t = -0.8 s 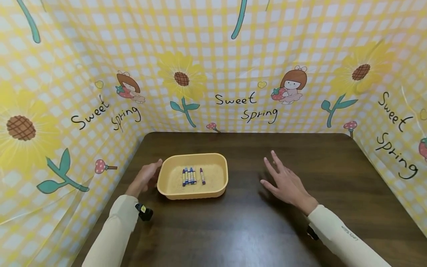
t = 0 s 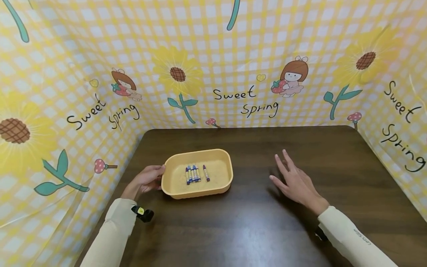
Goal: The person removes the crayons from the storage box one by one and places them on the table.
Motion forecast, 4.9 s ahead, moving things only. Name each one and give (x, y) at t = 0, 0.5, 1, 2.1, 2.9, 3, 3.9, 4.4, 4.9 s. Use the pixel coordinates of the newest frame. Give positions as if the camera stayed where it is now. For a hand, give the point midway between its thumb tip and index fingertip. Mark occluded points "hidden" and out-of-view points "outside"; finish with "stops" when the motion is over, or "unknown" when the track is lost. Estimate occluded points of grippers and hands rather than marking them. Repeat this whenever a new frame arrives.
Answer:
yellow plastic storage box: (197, 174) (210, 172) (229, 174) (248, 176) stops
purple crayon: (206, 173) (206, 173) (206, 173) (206, 173) (224, 178) (226, 178) (237, 178) (245, 172) (280, 164)
left hand: (163, 167) (173, 168) (191, 166) (208, 168) (208, 171) (208, 170) (208, 169) stops
right hand: (265, 166) (260, 164) (250, 159) (245, 171) (241, 178) (241, 179) (242, 177) (245, 169) (277, 161)

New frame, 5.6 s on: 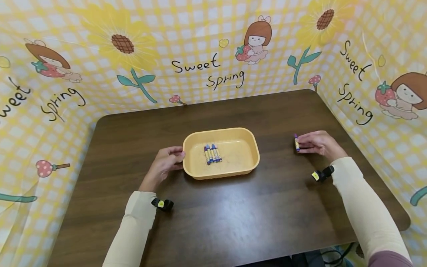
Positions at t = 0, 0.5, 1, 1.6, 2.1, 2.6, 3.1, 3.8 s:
right hand: (287, 141) (285, 145) (286, 146) (272, 125) (236, 120) (217, 133) (210, 145) (208, 156)

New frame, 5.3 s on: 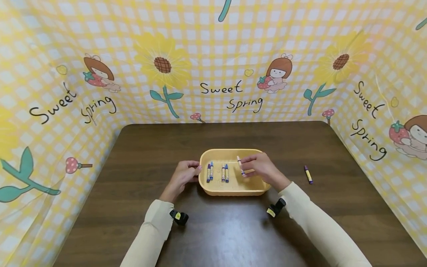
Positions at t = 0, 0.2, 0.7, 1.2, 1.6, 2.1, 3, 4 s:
pale pink crayon: (241, 166) (251, 161) (279, 159) (312, 167) (314, 172) stops
right hand: (233, 164) (243, 160) (272, 158) (304, 165) (305, 170) (303, 171) (239, 157) (219, 170)

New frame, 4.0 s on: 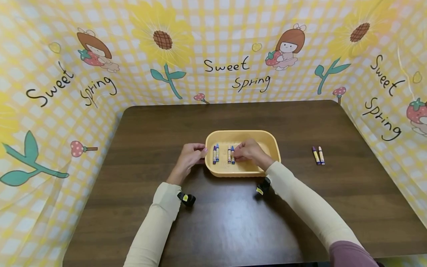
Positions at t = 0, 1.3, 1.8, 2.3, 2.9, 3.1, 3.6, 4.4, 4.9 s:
blue crayon: (233, 154) (235, 154) (235, 155) (238, 156) (237, 157) (237, 156) (242, 151) (293, 142) (333, 150)
right hand: (225, 154) (226, 155) (228, 155) (231, 156) (228, 158) (228, 158) (235, 150) (284, 140) (322, 147)

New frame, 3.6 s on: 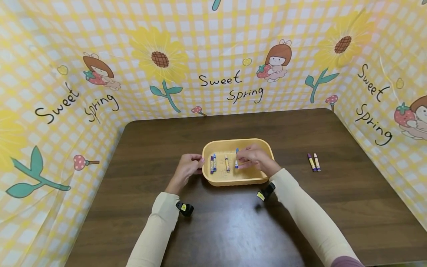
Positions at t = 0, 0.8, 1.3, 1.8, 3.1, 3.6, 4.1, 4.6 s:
blue crayon: (237, 159) (284, 148) (325, 155) (324, 159) stops
right hand: (230, 158) (277, 146) (315, 152) (313, 159) (228, 149) (219, 160) stops

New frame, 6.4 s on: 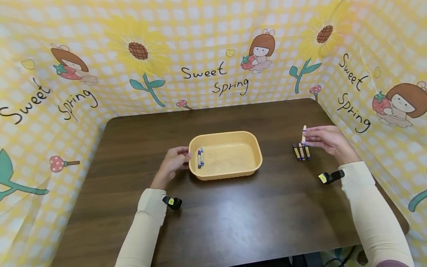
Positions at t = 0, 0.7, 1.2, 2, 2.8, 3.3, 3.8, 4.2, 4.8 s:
cream white crayon: (304, 135) (313, 147) (311, 151) stops
right hand: (295, 133) (304, 145) (301, 151) (306, 145) (261, 127) (218, 136) (195, 151) (193, 156) (193, 159)

